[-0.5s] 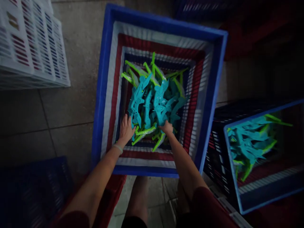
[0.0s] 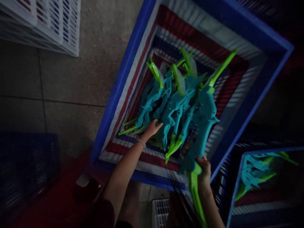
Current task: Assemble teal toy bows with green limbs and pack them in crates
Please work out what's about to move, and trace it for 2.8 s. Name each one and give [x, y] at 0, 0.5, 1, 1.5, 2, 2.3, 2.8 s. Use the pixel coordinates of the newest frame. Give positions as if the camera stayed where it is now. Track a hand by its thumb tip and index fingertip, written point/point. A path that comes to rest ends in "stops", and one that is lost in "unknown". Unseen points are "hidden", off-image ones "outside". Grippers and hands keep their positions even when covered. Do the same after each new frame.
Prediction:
teal toy bow with green limbs: [202, 130] [138, 92] [138, 92] hidden hidden hidden hidden
teal toy bow body: hidden [158, 102] [157, 102] [139, 94] [142, 90] [144, 89] [137, 88]
left hand: [163, 122]/[160, 120] [119, 109]/[106, 94] [119, 104]/[112, 99] stops
right hand: [193, 158]/[187, 143] [137, 113]/[141, 111] [150, 110]/[153, 111] [132, 107]/[136, 105] unknown

